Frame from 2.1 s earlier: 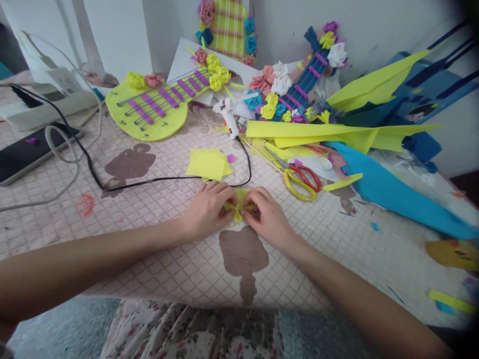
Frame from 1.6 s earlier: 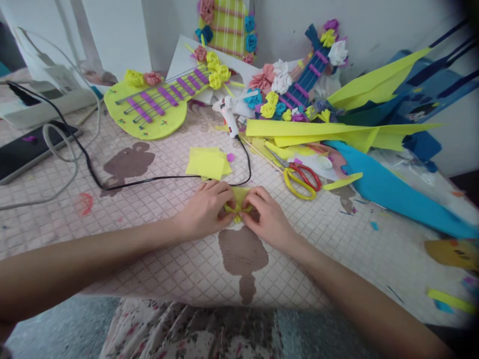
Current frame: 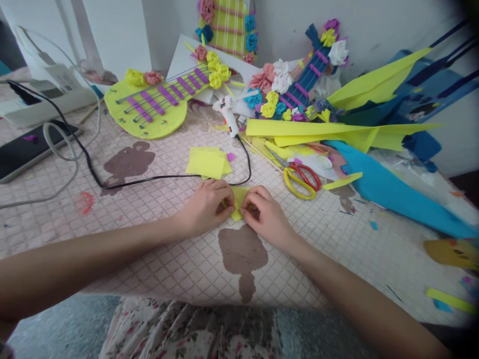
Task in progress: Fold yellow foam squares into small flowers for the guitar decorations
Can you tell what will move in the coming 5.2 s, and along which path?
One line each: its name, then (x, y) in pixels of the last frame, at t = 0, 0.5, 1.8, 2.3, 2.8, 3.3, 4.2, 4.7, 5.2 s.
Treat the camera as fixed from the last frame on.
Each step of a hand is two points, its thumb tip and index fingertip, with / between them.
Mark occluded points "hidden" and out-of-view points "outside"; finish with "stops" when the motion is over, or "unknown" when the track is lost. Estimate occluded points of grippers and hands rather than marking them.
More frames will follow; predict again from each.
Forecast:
left hand: (230, 206)/(230, 208) (232, 206)/(233, 206) (232, 212)/(231, 208) (228, 222)/(232, 210) (231, 209)/(231, 209) (235, 212)/(237, 213) (232, 209)/(240, 204) (229, 215)/(234, 212) (228, 215)/(229, 220)
right hand: (246, 210)/(245, 211) (246, 210)/(244, 209) (244, 214)/(242, 212) (238, 225)/(239, 211) (239, 214)/(240, 211) (240, 219)/(241, 210) (246, 212)/(246, 204) (250, 218)/(245, 216) (249, 217)/(249, 219)

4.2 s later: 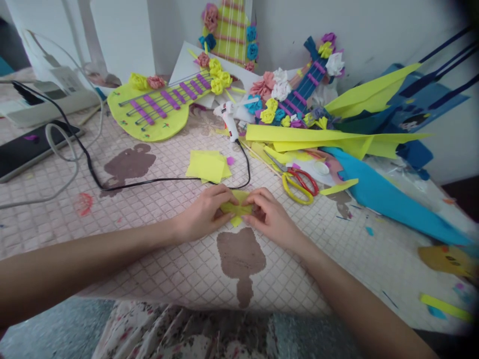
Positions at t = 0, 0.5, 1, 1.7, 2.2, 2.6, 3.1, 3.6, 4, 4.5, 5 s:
left hand: (231, 213)/(239, 208) (228, 218)/(233, 215) (227, 219)/(228, 223) (232, 214)/(231, 214) (231, 211)/(232, 214) (235, 219)/(233, 213) (232, 211)/(231, 214) (229, 211)/(233, 211) (230, 211)/(231, 213) stops
right hand: (245, 216)/(245, 208) (248, 222)/(244, 219) (248, 221)/(248, 222) (244, 215)/(245, 218) (245, 215)/(246, 218) (245, 215)/(247, 217) (244, 215)/(245, 216) (243, 215)/(244, 216) (244, 215)/(244, 214) (243, 216)/(242, 216) (239, 225)/(242, 216)

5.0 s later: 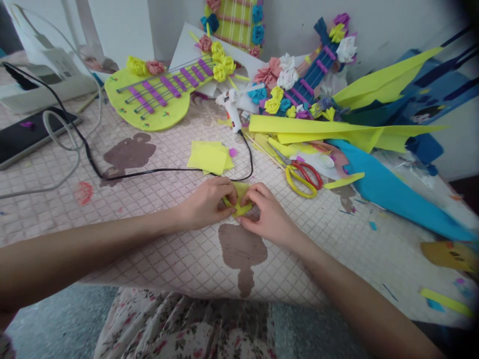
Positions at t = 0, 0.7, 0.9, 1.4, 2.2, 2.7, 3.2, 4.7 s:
right hand: (240, 217)/(244, 208) (246, 209)/(244, 203) (246, 207)/(244, 207) (246, 207)/(245, 206) (233, 226)/(241, 208) (234, 223)/(241, 209) (241, 213)/(243, 207) (245, 208)/(242, 207)

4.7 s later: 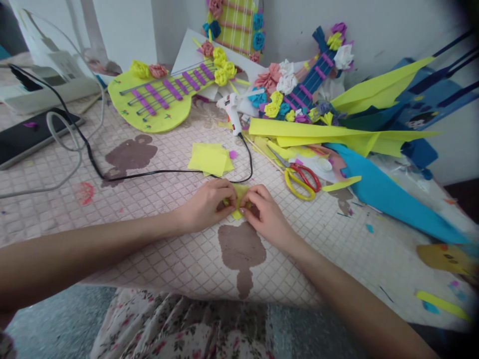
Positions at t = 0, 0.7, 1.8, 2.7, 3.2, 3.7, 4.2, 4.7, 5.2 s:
small yellow foam square: (238, 201) (238, 201) (239, 202) (239, 202) (239, 203) (237, 205) (238, 203) (238, 204) (240, 180)
left hand: (233, 206)/(234, 210) (231, 208)/(232, 210) (232, 209)/(234, 207) (233, 218)/(237, 219) (231, 211)/(234, 208) (236, 215)/(236, 205) (235, 216)/(236, 204) (230, 193)/(231, 189) (238, 194)/(233, 170)
right hand: (245, 209)/(242, 209) (234, 219)/(241, 209) (246, 208)/(246, 205) (246, 211)/(247, 212) (246, 209)/(246, 210) (247, 208)/(245, 205) (246, 206)/(244, 200) (243, 191)/(248, 185) (257, 179)/(259, 185)

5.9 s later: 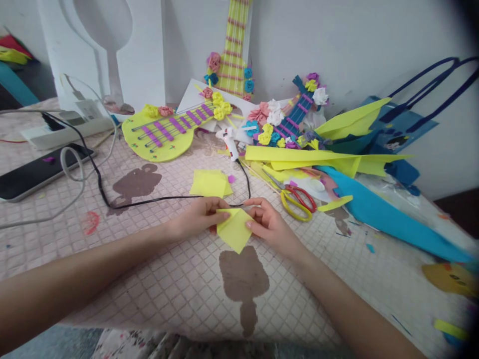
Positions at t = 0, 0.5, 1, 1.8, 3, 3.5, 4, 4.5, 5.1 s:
left hand: (234, 215)/(232, 217) (234, 223)/(233, 211) (230, 221)/(231, 203) (236, 242)/(239, 219) (231, 239)/(232, 245) (229, 237)/(230, 245) (229, 236)/(233, 239) (227, 236)/(235, 230) (228, 236)/(231, 240)
right hand: (246, 224)/(246, 206) (248, 226)/(239, 216) (252, 227)/(243, 227) (250, 229)/(247, 230) (250, 240)/(248, 242) (249, 241)/(249, 242) (250, 239)/(249, 244) (250, 243)/(249, 238) (251, 239)/(245, 245)

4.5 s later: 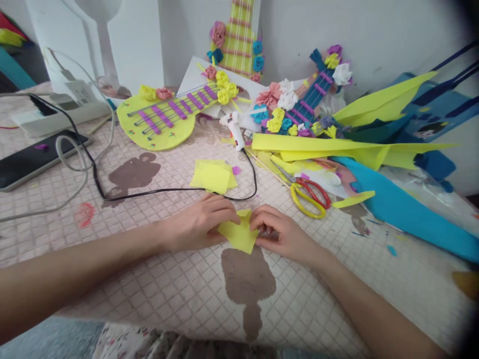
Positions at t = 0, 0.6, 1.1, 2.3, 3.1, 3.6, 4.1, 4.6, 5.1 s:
left hand: (230, 233)/(238, 227) (231, 233)/(234, 238) (233, 230)/(229, 233) (236, 228)/(228, 229) (234, 236)/(231, 238) (235, 230)/(233, 231) stops
right hand: (255, 241)/(254, 236) (256, 238)/(250, 244) (251, 233)/(251, 234) (251, 230)/(254, 233) (254, 236)/(254, 238) (250, 233)/(252, 235) stops

